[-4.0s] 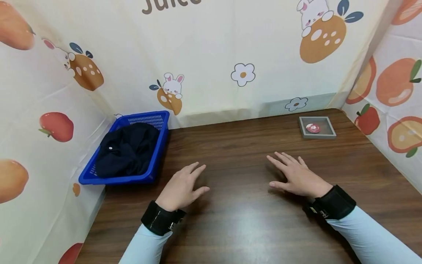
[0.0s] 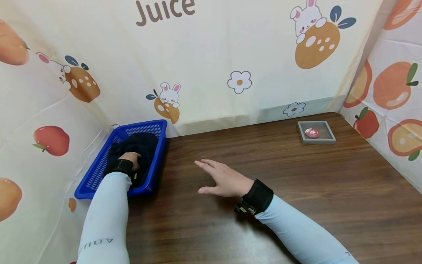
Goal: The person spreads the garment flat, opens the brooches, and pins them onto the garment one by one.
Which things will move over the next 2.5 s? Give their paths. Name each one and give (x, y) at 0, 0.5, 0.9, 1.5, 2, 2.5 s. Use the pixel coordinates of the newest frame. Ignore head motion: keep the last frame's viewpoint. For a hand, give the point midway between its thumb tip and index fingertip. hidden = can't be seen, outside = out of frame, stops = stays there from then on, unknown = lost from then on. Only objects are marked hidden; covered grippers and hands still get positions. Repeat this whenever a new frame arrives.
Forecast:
navy blue button-up shirt: (136, 154) (136, 156) (133, 152) (129, 140) (140, 131) hidden
left hand: (137, 163) (130, 155) (124, 149) (118, 139) (126, 130) unknown

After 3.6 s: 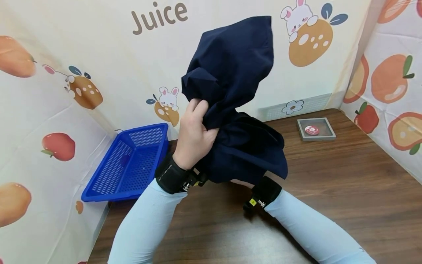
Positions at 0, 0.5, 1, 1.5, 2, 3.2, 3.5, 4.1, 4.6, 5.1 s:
navy blue button-up shirt: hidden (217, 125) (221, 137) (236, 162) (240, 173) (239, 186) (238, 187) stops

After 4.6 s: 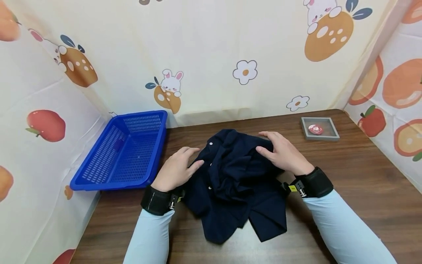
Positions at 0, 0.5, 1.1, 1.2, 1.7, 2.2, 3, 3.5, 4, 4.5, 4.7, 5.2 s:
navy blue button-up shirt: (237, 182) (239, 183) (239, 187) (240, 187) (241, 186) (242, 179) (249, 184) (247, 178) (242, 183) (241, 184) (241, 186) (238, 187)
left hand: (202, 156) (203, 166) (212, 169) (214, 171) (212, 178) (211, 173) (234, 182) (237, 182) (238, 188) (238, 200) (231, 200) (221, 197)
right hand: (259, 141) (265, 140) (258, 152) (257, 154) (257, 151) (257, 142) (248, 151) (254, 142) (244, 163) (254, 175) (255, 183) (251, 194)

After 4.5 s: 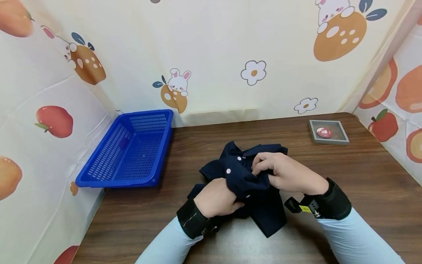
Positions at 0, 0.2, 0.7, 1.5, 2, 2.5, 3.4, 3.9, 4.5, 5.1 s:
navy blue button-up shirt: (248, 185) (247, 187) (244, 188) (250, 186) (253, 187) (253, 187) (253, 187) (254, 189) (256, 195) (258, 197)
left hand: (244, 201) (237, 202) (227, 198) (223, 173) (237, 165) (248, 191) (246, 191) (237, 168) (226, 152) (231, 159)
right hand: (261, 176) (262, 185) (258, 195) (277, 161) (288, 141) (280, 151) (278, 144) (277, 147) (285, 156) (295, 165)

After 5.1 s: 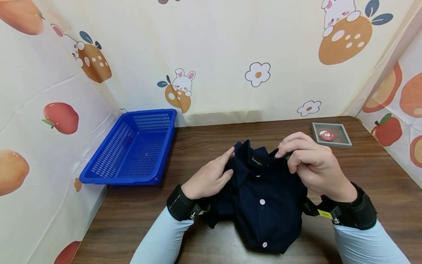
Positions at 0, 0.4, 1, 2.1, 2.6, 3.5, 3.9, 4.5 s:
left hand: (234, 159) (235, 163) (236, 171) (225, 160) (227, 165) (224, 169) (222, 174) (221, 176)
right hand: (298, 165) (294, 169) (289, 167) (288, 142) (287, 142) (280, 144) (276, 149) (285, 166)

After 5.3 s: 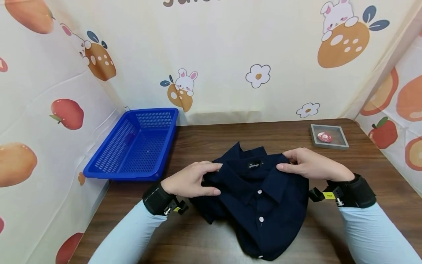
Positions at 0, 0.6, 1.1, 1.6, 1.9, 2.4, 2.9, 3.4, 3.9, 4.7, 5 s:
navy blue button-up shirt: (256, 201) (256, 202) (256, 201) (254, 191) (253, 184) (250, 181) (244, 173) (242, 169) (240, 164) (243, 158) (241, 150)
left hand: (223, 179) (210, 193) (204, 175) (191, 152) (187, 144) (171, 152) (158, 140) (161, 124) (168, 113) (170, 118) (168, 110)
right hand: (282, 169) (288, 182) (302, 184) (312, 163) (315, 150) (326, 139) (337, 131) (342, 120) (346, 118) (343, 102) (338, 97)

